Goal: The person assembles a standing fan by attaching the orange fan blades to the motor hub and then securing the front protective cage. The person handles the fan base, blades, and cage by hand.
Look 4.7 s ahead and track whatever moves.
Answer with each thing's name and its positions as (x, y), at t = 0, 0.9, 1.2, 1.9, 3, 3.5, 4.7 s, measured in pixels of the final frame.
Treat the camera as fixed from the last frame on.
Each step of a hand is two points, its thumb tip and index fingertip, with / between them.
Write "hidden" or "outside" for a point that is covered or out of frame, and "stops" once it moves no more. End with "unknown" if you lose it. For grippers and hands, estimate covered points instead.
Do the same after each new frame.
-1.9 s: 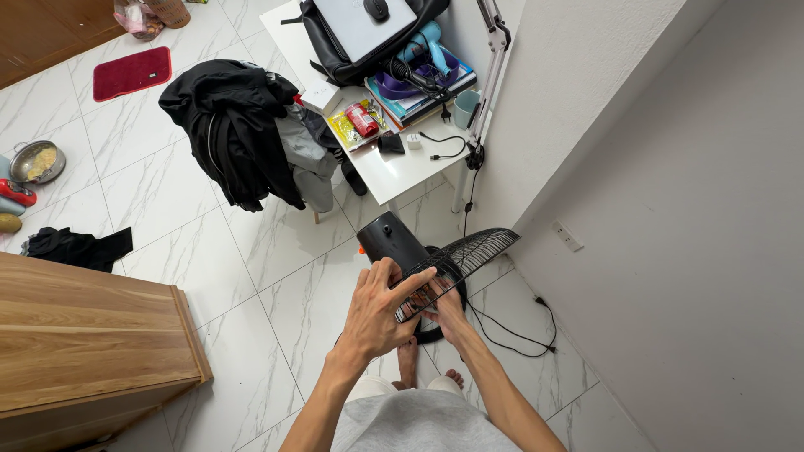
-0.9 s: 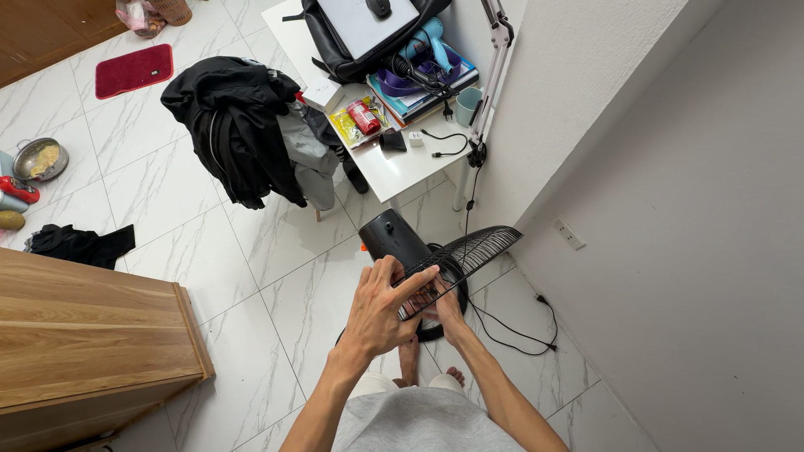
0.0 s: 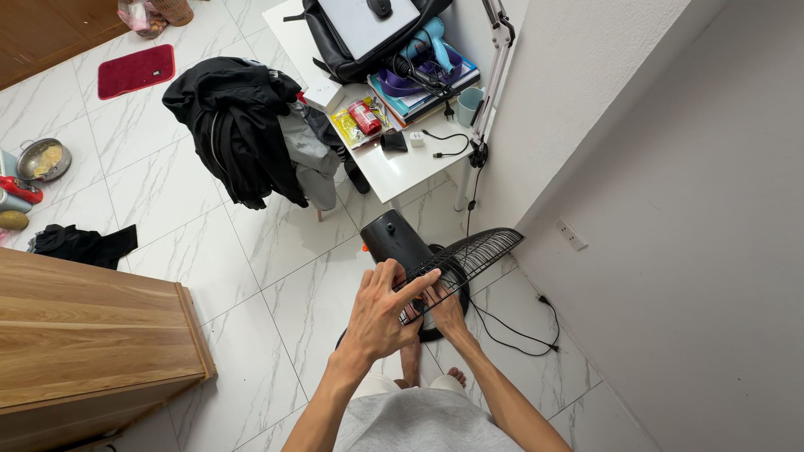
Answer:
left hand: (417, 317)/(437, 271) (418, 321)/(439, 275) (419, 322)/(435, 275) (419, 322)/(438, 275) (417, 324)/(438, 276) (414, 336)/(436, 283) (416, 329)/(439, 278)
right hand: (422, 282)/(421, 286) (428, 279)/(422, 294) (432, 279)/(422, 289) (428, 283)/(424, 291) (426, 292)/(437, 294) (428, 292)/(431, 284) (430, 284)/(436, 291)

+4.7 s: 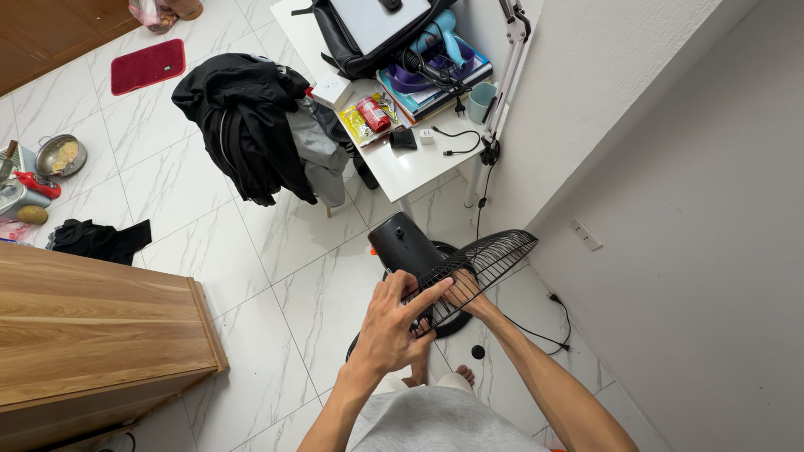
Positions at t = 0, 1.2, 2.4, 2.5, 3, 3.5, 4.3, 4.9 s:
black standing fan with rear wire cage: (436, 266) (445, 267) (431, 279) (429, 279) (433, 286) (437, 285) (440, 287) (425, 284)
left hand: (425, 332)/(449, 280) (414, 319)/(447, 277) (385, 311)/(435, 288) (386, 313)/(433, 288) (365, 315)/(399, 282) (343, 297)/(387, 270) (364, 289)/(380, 266) (422, 221)/(415, 194)
right hand: (438, 284)/(444, 290) (507, 286)/(536, 275) (529, 288)/(528, 270) (529, 290)/(527, 271) (526, 314)/(537, 292) (516, 340)/(525, 318) (515, 368)/(530, 362) (441, 332)/(452, 319)

